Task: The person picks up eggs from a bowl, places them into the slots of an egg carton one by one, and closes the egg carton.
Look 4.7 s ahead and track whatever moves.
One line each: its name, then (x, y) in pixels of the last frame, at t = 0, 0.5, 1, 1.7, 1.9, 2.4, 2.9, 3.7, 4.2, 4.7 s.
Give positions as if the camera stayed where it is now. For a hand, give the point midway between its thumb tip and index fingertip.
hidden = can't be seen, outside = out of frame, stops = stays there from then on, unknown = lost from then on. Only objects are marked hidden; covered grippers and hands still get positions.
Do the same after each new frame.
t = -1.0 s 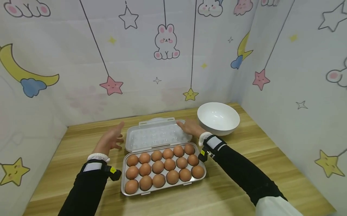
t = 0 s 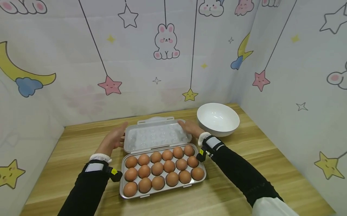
white plastic egg carton with hinged lid: (160, 154) (160, 152) (160, 150) (162, 154) (162, 155) (164, 164) (163, 166) (163, 169) stops
left hand: (126, 125) (125, 121) (122, 117) (127, 121) (129, 127) (135, 145) (142, 161) (151, 182) (151, 185) (150, 186)
right hand: (178, 123) (179, 116) (184, 108) (184, 114) (184, 119) (184, 136) (182, 155) (180, 175) unknown

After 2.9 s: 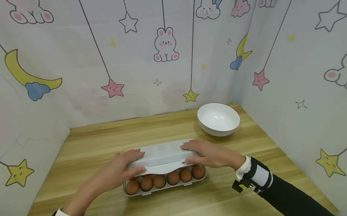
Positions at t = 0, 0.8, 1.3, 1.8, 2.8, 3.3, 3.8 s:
left hand: (142, 160) (152, 180) (152, 183) stops
right hand: (181, 153) (180, 173) unknown

